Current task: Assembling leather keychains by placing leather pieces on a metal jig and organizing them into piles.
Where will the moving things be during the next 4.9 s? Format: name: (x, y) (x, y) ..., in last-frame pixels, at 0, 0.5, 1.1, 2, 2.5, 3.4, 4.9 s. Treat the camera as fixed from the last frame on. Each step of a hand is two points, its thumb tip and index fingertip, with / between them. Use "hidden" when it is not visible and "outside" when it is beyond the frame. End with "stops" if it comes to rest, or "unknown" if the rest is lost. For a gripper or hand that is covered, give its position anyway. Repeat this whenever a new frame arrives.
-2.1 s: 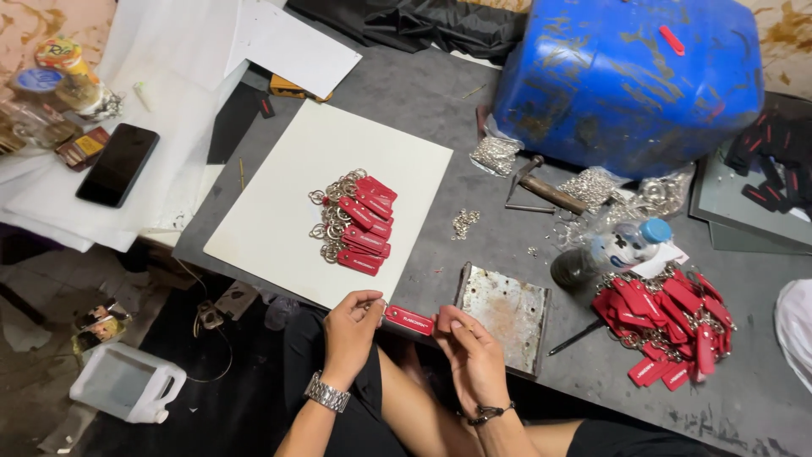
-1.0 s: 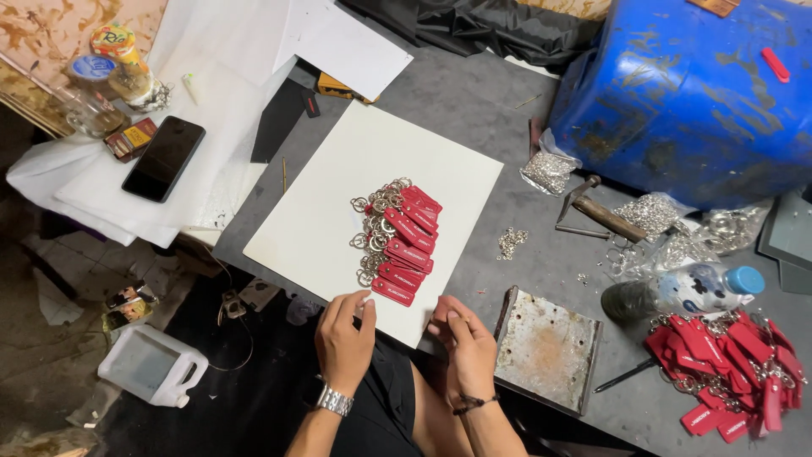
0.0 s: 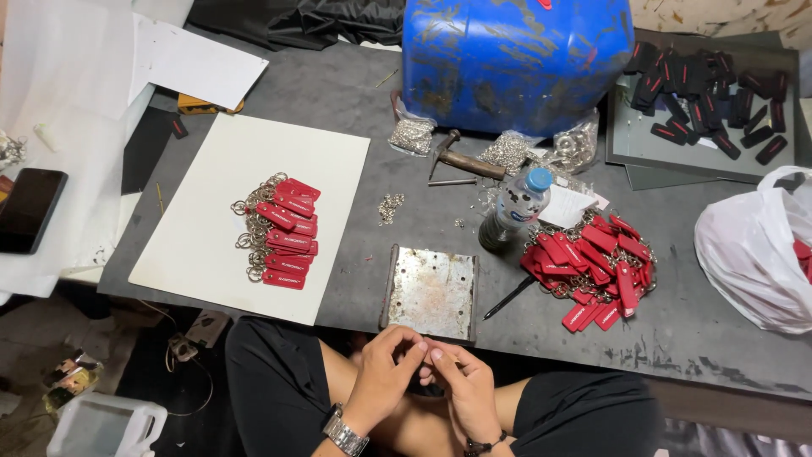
plastic bottle with blue cap: (514, 211) (514, 211) (514, 211) (506, 211) (482, 242) (465, 256) (522, 206)
small reddish-brown leather scrap: (428, 347) (435, 346) (441, 341) (520, 278) (534, 274) (514, 287) hidden
left hand: (422, 348)/(420, 349) (432, 352)/(435, 344) (437, 340)/(437, 336) (513, 247)/(493, 180) (463, 270)/(484, 214) (441, 257)/(480, 232) (558, 319)/(548, 296)
right hand: (437, 355)/(426, 345) (442, 355)/(433, 349) (449, 350)/(435, 339) (529, 285)/(515, 274) (543, 284)/(533, 271) (518, 300)/(505, 280) (599, 341)/(591, 325)

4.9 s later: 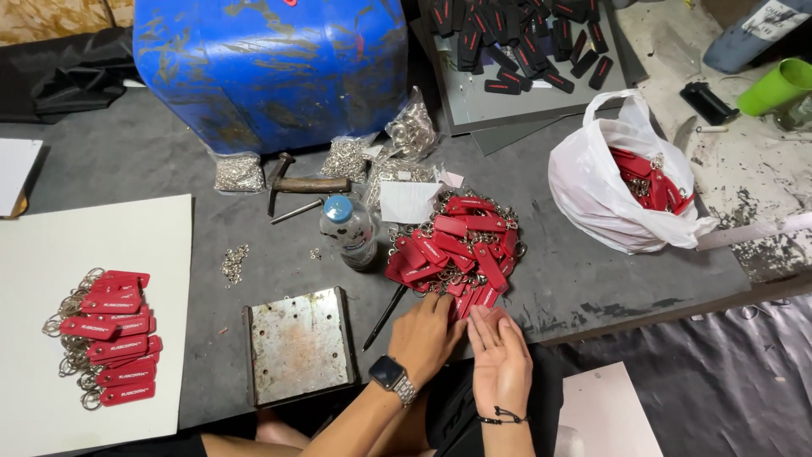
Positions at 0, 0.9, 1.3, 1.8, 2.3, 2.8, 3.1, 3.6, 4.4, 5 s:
red leather keychain: (463, 302) (334, 347) (315, 353) (317, 331) (319, 336) stops
small reddish-brown leather scrap: hidden (432, 338) (399, 358) (388, 367) (342, 319) hidden hidden hidden hidden hidden
left hand: (460, 320)/(446, 299) (321, 356)/(328, 347) (301, 344)/(319, 314) (322, 353)/(300, 329) (319, 362)/(312, 346) (315, 364)/(311, 350) stops
right hand: (506, 327)/(496, 312) (443, 344)/(430, 333) (408, 362)/(395, 351) (398, 375)/(387, 362) (349, 323)/(335, 313) (331, 352)/(317, 328) (323, 359)/(305, 337) (338, 341)/(323, 318) (331, 372)/(316, 346) (327, 357)/(313, 334)

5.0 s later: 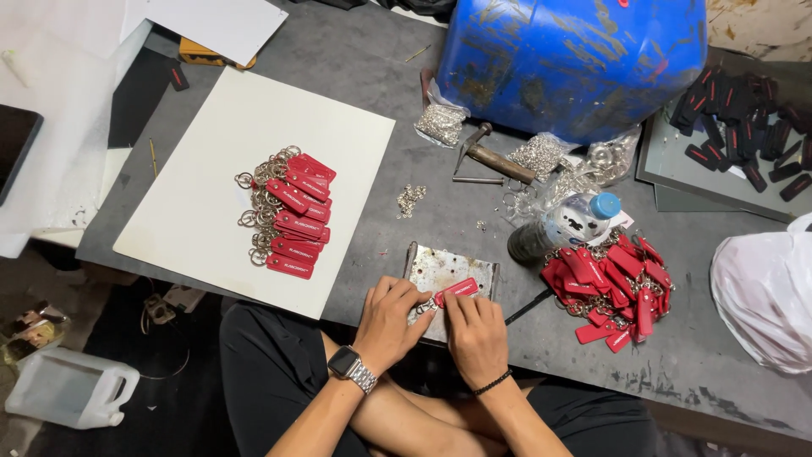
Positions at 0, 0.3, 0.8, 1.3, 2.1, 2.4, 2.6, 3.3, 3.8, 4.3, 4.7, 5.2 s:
red leather keychain: (453, 292) (454, 291) (450, 296) (452, 294) (449, 296) (449, 295) (457, 289) (455, 295) (457, 307) (455, 311) (447, 308) (442, 306)
right hand: (447, 314)/(447, 288) (444, 310)/(443, 287) (462, 295)/(452, 283) (474, 299)/(480, 275) (464, 303)/(463, 277) (463, 305)/(464, 279) (441, 315)/(441, 290) (477, 297)/(477, 273) (513, 317)/(507, 299) (480, 325)/(479, 302) (458, 321)/(462, 297) (452, 317)/(451, 292)

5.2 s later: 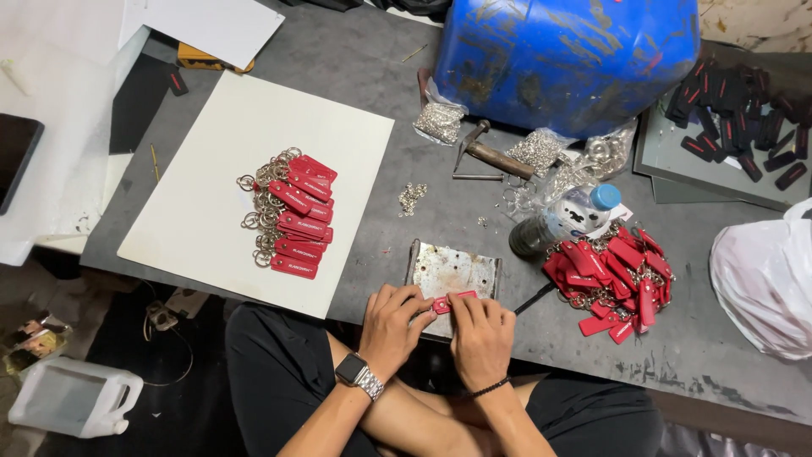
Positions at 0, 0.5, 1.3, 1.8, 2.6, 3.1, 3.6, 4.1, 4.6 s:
red leather keychain: (445, 303) (455, 305) stops
small reddish-brown leather scrap: hidden hidden hidden hidden hidden hidden hidden (459, 335) (489, 341)
right hand: (456, 315)/(454, 290) (438, 328)/(435, 300) (445, 333)/(448, 303) (457, 331)/(457, 300) (478, 316)/(479, 290) (435, 325)/(438, 297) (476, 323)/(483, 295) (461, 353)/(454, 331) (492, 356)/(486, 338)

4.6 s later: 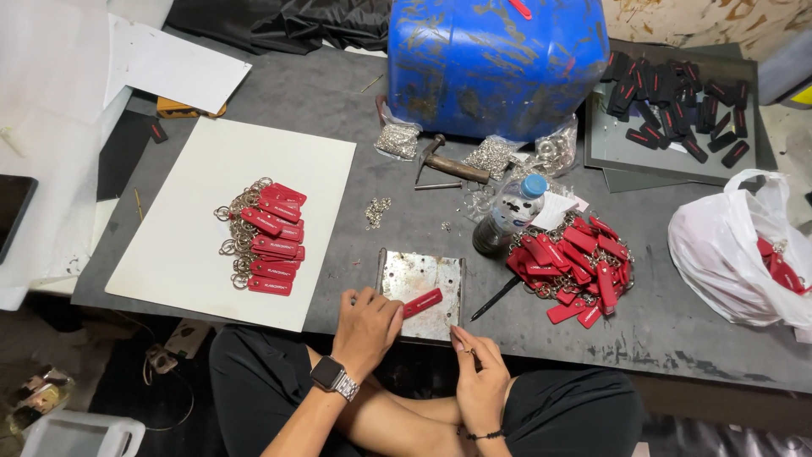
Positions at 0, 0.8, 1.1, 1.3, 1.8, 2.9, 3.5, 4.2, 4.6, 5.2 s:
red leather keychain: (421, 302) (413, 301) (413, 299) (414, 297) (415, 293) (409, 298) (408, 297) (414, 300) (408, 309) (396, 319)
small reddish-brown leather scrap: (455, 335) (436, 307) (437, 303) hidden hidden hidden hidden hidden (460, 289) (440, 301)
left hand: (400, 308)/(398, 306) (394, 312)/(390, 299) (398, 321)/(391, 308) (398, 321)/(391, 307) (398, 320)/(393, 308) (399, 320)/(392, 307) (397, 320)/(392, 308) (400, 321)/(394, 309) (392, 320)/(390, 314) (369, 324)/(374, 318)
right hand: (459, 349)/(453, 332) (440, 320)/(434, 302) (440, 317)/(435, 299) (420, 320)/(414, 298) (404, 324)/(400, 299) (426, 326)/(417, 296) (422, 317)/(415, 297) (449, 293)/(444, 272) (464, 297)/(458, 284) (452, 306)/(443, 294)

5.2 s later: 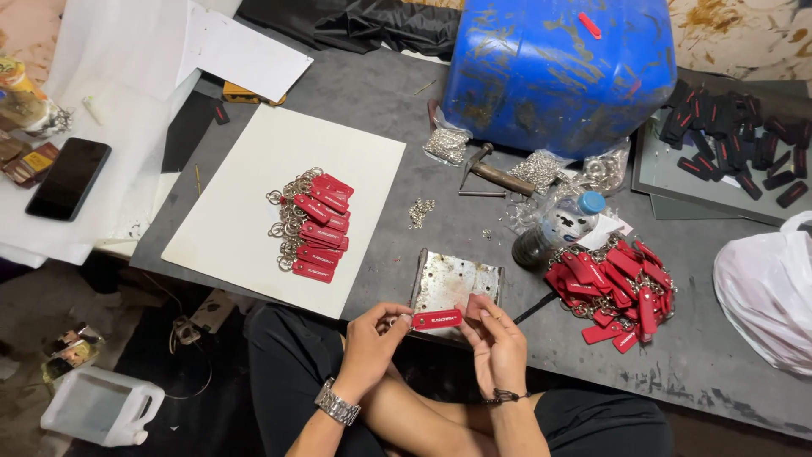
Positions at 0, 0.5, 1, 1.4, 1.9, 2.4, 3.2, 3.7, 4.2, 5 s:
red leather keychain: (436, 319) (393, 321) (314, 288) (303, 271) (306, 264) (304, 261) (304, 261) (311, 264) (360, 286) (445, 301)
small reddish-brown leather scrap: (475, 307) (435, 308) (363, 291) (354, 282) (364, 282) (383, 320) (402, 314) (391, 313) (421, 326) (460, 300)
left hand: (406, 321)/(410, 315) (369, 318)/(374, 310) (298, 282)/(303, 274) (306, 288)/(294, 262) (311, 282)/(295, 260) (381, 329)/(384, 325) (401, 342)/(399, 352) (299, 275)/(298, 252) (341, 291)/(343, 286) (430, 319)/(429, 309)
right hand: (487, 314)/(477, 301) (447, 314)/(437, 300) (375, 293)/(363, 282) (365, 282)/(357, 273) (374, 285)/(368, 273) (400, 329)/(388, 320) (407, 334)/(398, 318) (400, 327)/(393, 323) (428, 339)/(419, 331) (459, 321)/(461, 295)

